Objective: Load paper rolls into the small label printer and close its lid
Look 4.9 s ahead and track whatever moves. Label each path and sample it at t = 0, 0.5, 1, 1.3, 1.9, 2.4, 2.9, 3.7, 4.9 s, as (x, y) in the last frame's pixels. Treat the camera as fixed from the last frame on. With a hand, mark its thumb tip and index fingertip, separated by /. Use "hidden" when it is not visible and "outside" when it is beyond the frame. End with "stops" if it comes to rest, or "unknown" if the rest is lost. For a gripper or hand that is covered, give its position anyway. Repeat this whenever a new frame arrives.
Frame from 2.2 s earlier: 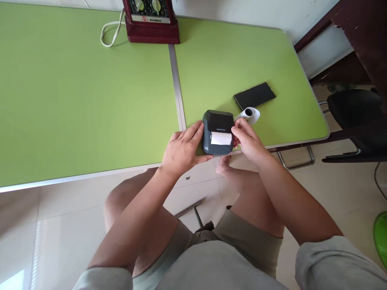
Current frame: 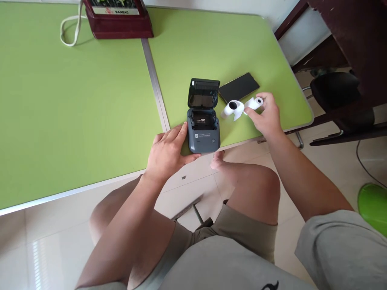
white paper roll with narrow core: (255, 103) (244, 110) (224, 123) stops
white paper roll with wide black core: (232, 109) (231, 109) (215, 110) (208, 117) (207, 130) (207, 137) (206, 136) (206, 136) (265, 100)
left hand: (199, 154)/(188, 123) (199, 154)/(189, 122) (200, 155)/(188, 123) (200, 154)/(189, 123) (200, 154)/(202, 134) (201, 154)/(202, 133) (199, 154)/(188, 122) stops
right hand: (247, 110)/(255, 97) (222, 114)/(223, 104) (218, 119)/(215, 110) (211, 120)/(204, 116) (220, 111)/(215, 103) (216, 119)/(226, 138) (208, 121)/(222, 142) (213, 131)/(226, 136) (261, 102)/(254, 94)

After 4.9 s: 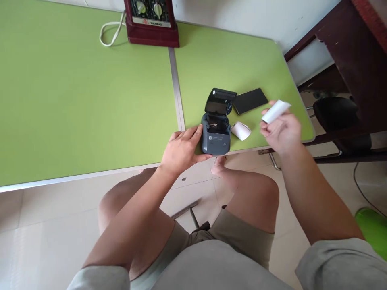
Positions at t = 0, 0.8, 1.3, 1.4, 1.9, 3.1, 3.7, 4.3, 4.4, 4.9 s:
white paper roll with narrow core: (241, 130) (241, 130) (247, 129) (248, 128) (232, 147) (242, 124) (226, 125) (217, 125) (218, 126) (220, 132)
white paper roll with wide black core: (276, 112) (265, 115) stops
left hand: (210, 157)/(201, 126) (211, 153)/(203, 125) (209, 156)/(202, 125) (212, 155)/(202, 125) (236, 142)/(226, 136) (212, 116)/(206, 121) (230, 135)/(213, 124) (204, 127)/(200, 123) (208, 127)/(201, 118) (216, 139)/(204, 110)
right hand: (271, 114)/(265, 106) (247, 128)/(246, 118) (239, 132)/(238, 122) (243, 131)/(242, 119) (214, 145)/(222, 137) (232, 129)/(237, 121) (222, 133)/(226, 130) (222, 123)/(222, 126) (225, 128)/(225, 132) (235, 103)/(237, 91)

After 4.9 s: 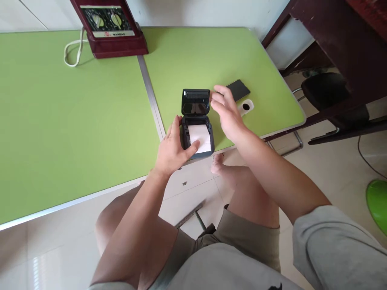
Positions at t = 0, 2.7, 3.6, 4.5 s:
white paper roll with narrow core: (199, 136) (195, 148) (193, 134) (225, 119)
left hand: (200, 143)/(183, 114) (198, 153)/(182, 113) (200, 165)/(179, 112) (201, 164)/(181, 113)
right hand: (214, 102)/(214, 89) (198, 141)/(199, 114) (196, 100)/(210, 104) (220, 114)/(215, 108)

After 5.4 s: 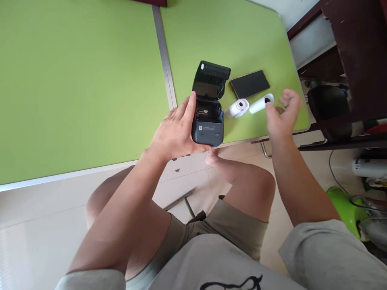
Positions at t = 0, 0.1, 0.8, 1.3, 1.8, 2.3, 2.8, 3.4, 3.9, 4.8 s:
dark gray label printer with hinged lid: (209, 114) (208, 113) (209, 114) (209, 115) (209, 116) (207, 117) (207, 117) (207, 122) stops
white paper roll with wide black core: (261, 103) (261, 103) (264, 105) (261, 102) (211, 106) (208, 122) (209, 126) (210, 132) stops
left hand: (215, 152)/(200, 90) (216, 153)/(199, 91) (215, 152)/(200, 92) (216, 153)/(200, 93) (216, 154)/(202, 93) (207, 121)/(194, 88) (210, 135)/(193, 88) (207, 134)/(207, 107) (210, 151)/(192, 107) (204, 149)/(190, 112)
right hand: (266, 108)/(280, 93) (257, 109)/(274, 87) (258, 112)/(266, 98) (253, 109)/(259, 93) (211, 113)/(211, 111) (214, 127)/(215, 134) (219, 94)/(221, 64) (210, 110)/(225, 127) (222, 106)/(222, 131) (221, 114)/(232, 110)

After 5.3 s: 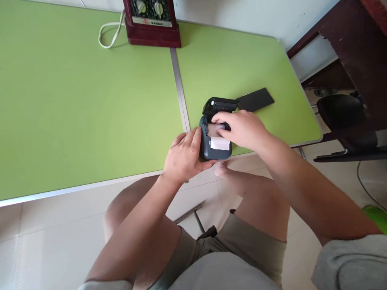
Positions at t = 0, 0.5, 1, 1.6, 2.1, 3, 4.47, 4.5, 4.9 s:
white paper roll with narrow core: (247, 122) (247, 122) (247, 122) (247, 119) (239, 126) (247, 125) (219, 136) (219, 137) (220, 144)
white paper roll with wide black core: (218, 132) (276, 127) (269, 118) (269, 123) stops
left hand: (216, 160)/(202, 128) (214, 161)/(202, 128) (217, 160)/(200, 127) (217, 160)/(200, 127) (215, 160)/(203, 127) (215, 159)/(202, 127) (214, 159)/(214, 137) stops
right hand: (220, 130)/(212, 125) (271, 123)/(261, 112) (256, 120)/(262, 120) (245, 127)/(251, 116) (238, 135)/(231, 123) (237, 128)/(239, 117) (230, 121)/(233, 106) (229, 118)/(235, 98) (225, 123)/(227, 113)

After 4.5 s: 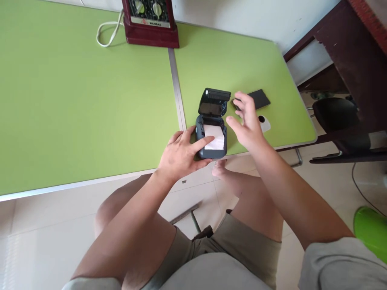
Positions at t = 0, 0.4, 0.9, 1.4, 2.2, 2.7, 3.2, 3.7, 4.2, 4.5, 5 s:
white paper roll with narrow core: (213, 136) (214, 143) (218, 140) (218, 140) (218, 140) (213, 132) (255, 130) (236, 121) (234, 118) stops
white paper roll with wide black core: (264, 122) (264, 122) (264, 122) (264, 122) (264, 122) (264, 122) (264, 122) (264, 122) (260, 123) (269, 126) (248, 126)
left hand: (210, 159)/(210, 137) (209, 158)/(211, 137) (214, 160)/(201, 123) (216, 159)/(201, 126) stops
right hand: (225, 118)/(230, 99) (221, 123)/(223, 114) (218, 125)/(216, 113) (218, 128)/(220, 117) (227, 116)/(224, 115) (215, 131)/(208, 122) (243, 128)/(247, 127) (227, 128)/(232, 115) (250, 124)/(256, 116) (265, 125)/(269, 117) (238, 126)/(240, 109)

